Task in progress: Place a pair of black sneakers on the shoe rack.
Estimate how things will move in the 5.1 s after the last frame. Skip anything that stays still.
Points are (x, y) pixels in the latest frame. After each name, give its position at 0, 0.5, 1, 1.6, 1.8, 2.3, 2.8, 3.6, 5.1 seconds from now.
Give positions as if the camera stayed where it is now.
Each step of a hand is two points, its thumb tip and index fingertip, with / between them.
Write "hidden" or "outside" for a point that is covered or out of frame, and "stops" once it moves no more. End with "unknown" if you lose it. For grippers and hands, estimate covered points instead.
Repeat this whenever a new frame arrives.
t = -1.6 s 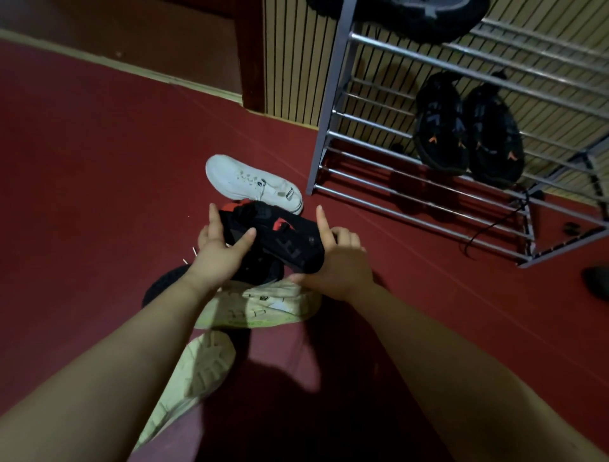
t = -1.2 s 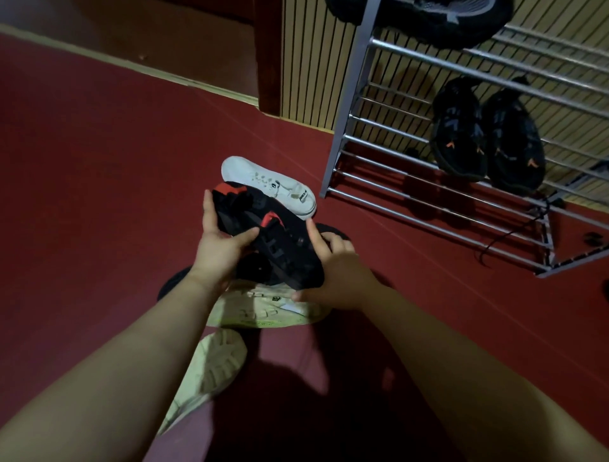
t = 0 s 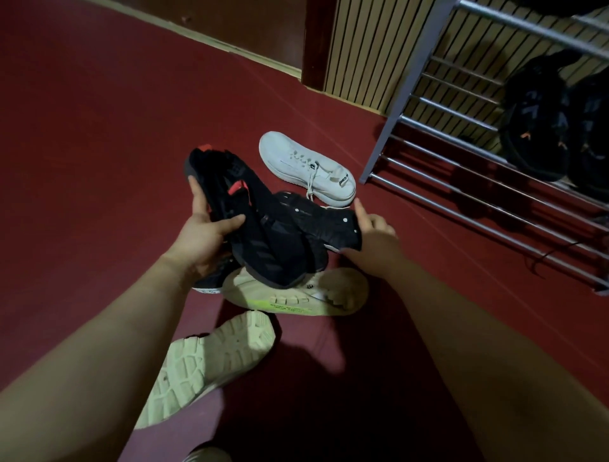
black sneaker with red tabs: (251, 218) (271, 229) (294, 234) (292, 241) (290, 244) (262, 239) (221, 236) (194, 206) (374, 260)
black sneaker with green stripes: (319, 221) (322, 227) (339, 236) (337, 226) (339, 213) (346, 213) (315, 192) stops
white sneaker with black sole: (215, 277) (215, 277) (215, 277) (215, 277) (215, 277) (215, 277) (288, 254) (282, 223) (248, 223)
left hand: (242, 219)/(194, 175) (261, 229)/(227, 184) (284, 233)/(258, 180) (283, 239)/(254, 185) (281, 240)/(253, 187) (253, 235)/(228, 183) (207, 234)/(175, 184) (178, 205)/(142, 150) (363, 258)/(367, 184)
right hand: (338, 245)/(356, 197) (349, 261)/(346, 208) (365, 242)/(379, 210) (392, 246)/(375, 221) (388, 240)/(370, 220) (343, 232)/(347, 213) (289, 243)/(310, 232) (290, 216)/(291, 216) (390, 274)/(426, 227)

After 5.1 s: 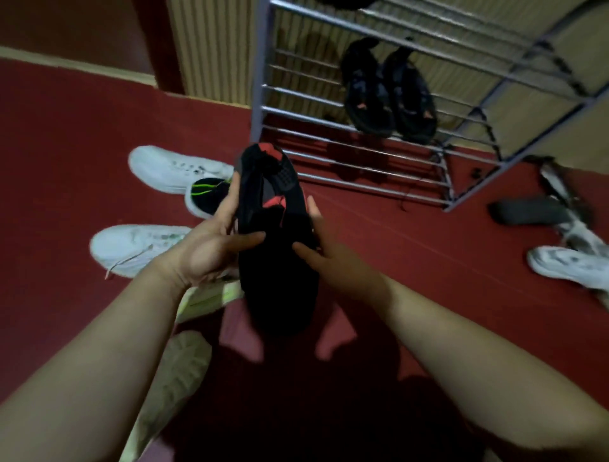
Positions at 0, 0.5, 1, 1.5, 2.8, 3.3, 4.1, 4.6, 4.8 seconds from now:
black sneaker with red tabs: (276, 238) (402, 242) outside outside (568, 179) (567, 161) (571, 163) (569, 173) (570, 176)
black sneaker with red tabs: (528, 211) (528, 211) (528, 211) (528, 211) (528, 211) (502, 220) (538, 218) stops
left hand: (264, 239)/(247, 173) (383, 233)/(374, 199) (553, 267)/(578, 229) outside (532, 198)/(543, 166) (533, 178)/(542, 143) (540, 176)/(540, 152) (541, 187)/(538, 164) (543, 190)/(539, 167)
right hand: (292, 245)/(310, 197) (403, 238)/(421, 203) (578, 256)/(582, 231) outside (561, 219)/(583, 200) (544, 229)/(532, 191) (568, 210)/(571, 206) (565, 226)/(583, 207) (573, 227)/(585, 214)

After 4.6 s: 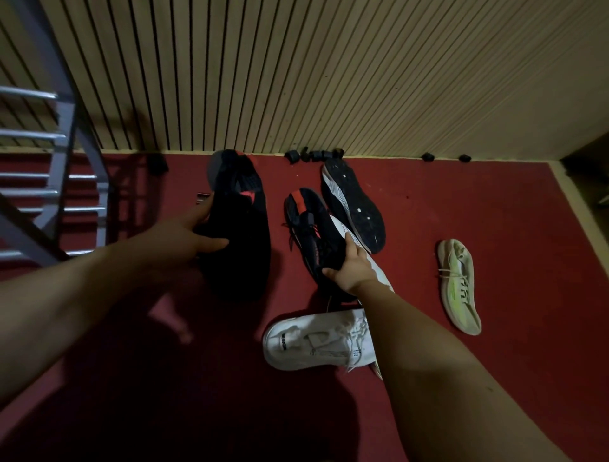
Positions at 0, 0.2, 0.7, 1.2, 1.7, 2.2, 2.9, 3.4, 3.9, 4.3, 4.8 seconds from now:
black sneaker with red tabs: (238, 224) (244, 228) (251, 217) (221, 253) (196, 305) (211, 302) (274, 248) (260, 244) (268, 245) (347, 265) (367, 303)
black sneaker with red tabs: (317, 243) (317, 243) (318, 232) (305, 230) (227, 217) (198, 220) (203, 223) (206, 236) (223, 231) (297, 222) (257, 241)
left hand: (226, 243)/(230, 194) (232, 248)/(236, 200) (241, 237)/(238, 190) (221, 271)/(220, 232) (214, 225)/(222, 215) (175, 262)/(163, 209) (182, 265)/(171, 216) (202, 285)/(184, 232) (216, 275)/(210, 222) (263, 284)/(263, 210) (238, 338)/(223, 242)
right hand: (324, 269)/(349, 232) (336, 267)/(355, 240) (340, 250)/(331, 249) (323, 249)/(313, 242) (246, 242)/(237, 229) (213, 277)/(247, 255) (285, 281)/(284, 255) (259, 271)/(280, 247) (275, 271)/(301, 235) (338, 310)/(372, 264) (347, 344)/(374, 289)

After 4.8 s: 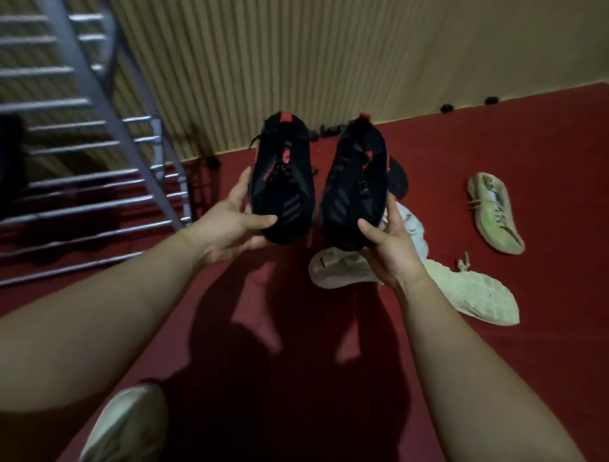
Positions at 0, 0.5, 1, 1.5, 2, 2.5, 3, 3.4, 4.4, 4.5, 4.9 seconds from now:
black sneaker with red tabs: (356, 185) (224, 242) (173, 315) (66, 311) (38, 253) (55, 211) (57, 198) (61, 189) (63, 149) (65, 144) (67, 142)
black sneaker with red tabs: (283, 178) (132, 244) (68, 315) outside outside (7, 220) (6, 208) (2, 199) (2, 161) (7, 156) (21, 152)
left hand: (274, 224)/(255, 169) (128, 304)/(119, 220) (65, 387)/(73, 278) outside outside (17, 273)/outside (22, 252)/outside (29, 260)/outside (40, 216)/outside (43, 208)/outside (57, 199)/(6, 152)
right hand: (354, 227)/(372, 190) (256, 281)/(274, 225) (206, 367)/(242, 286) (112, 367)/(163, 272) (106, 284)/(125, 219) (99, 246)/(142, 193) (101, 258)/(133, 191) (105, 237)/(128, 184) (94, 199)/(131, 151) (99, 192)/(132, 145) (101, 185)/(140, 143)

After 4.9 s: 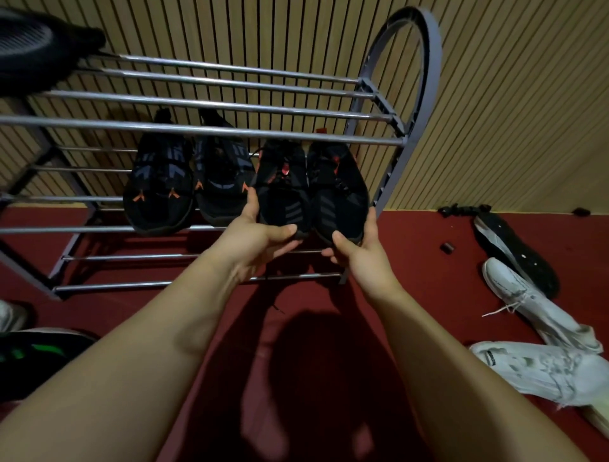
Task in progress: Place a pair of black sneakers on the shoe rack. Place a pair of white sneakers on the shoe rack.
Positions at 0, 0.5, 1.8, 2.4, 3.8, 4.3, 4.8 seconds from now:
white sneaker with side lettering: (542, 372) (542, 372) (542, 372) (542, 372) (542, 372) (525, 374) (554, 359)
left hand: (293, 236)/(257, 183) (294, 235)/(254, 186) (299, 230)/(260, 190) (317, 257)/(266, 222) (567, 394)/(534, 309) (517, 372)/(486, 303) (543, 344)/(490, 310)
right hand: (333, 231)/(368, 199) (337, 231)/(371, 200) (340, 225)/(366, 201) (346, 247)/(383, 226) (556, 407)/(553, 347) (537, 395)/(514, 333) (542, 375)/(571, 321)

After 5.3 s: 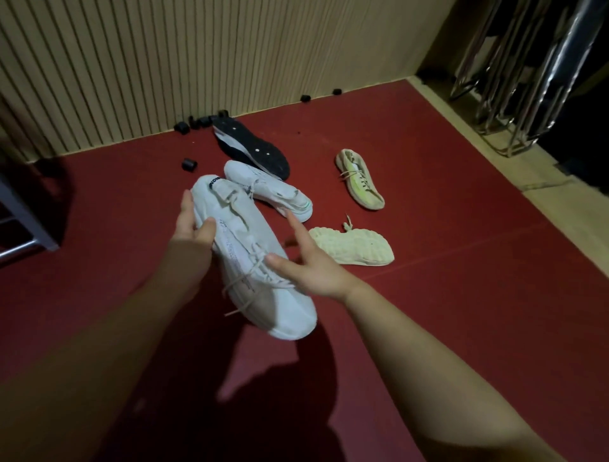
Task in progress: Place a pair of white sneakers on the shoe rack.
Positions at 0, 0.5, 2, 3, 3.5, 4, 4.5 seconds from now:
white sneaker with side lettering: (253, 255) (266, 237) (228, 262) (245, 275) (43, 365) outside hidden
cream sneaker with ridged sole: (351, 246) (351, 246) (325, 295) (347, 276) (347, 276) hidden hidden
left hand: (213, 216)/(187, 186) (270, 283)/(233, 223) (223, 301)/(206, 240) (238, 317)/(224, 251) (50, 436)/outside outside unknown
right hand: (261, 255)/(285, 209) (286, 246)/(312, 219) (294, 268)/(289, 259) (290, 257)/(307, 229) (76, 334)/(94, 273) outside unknown

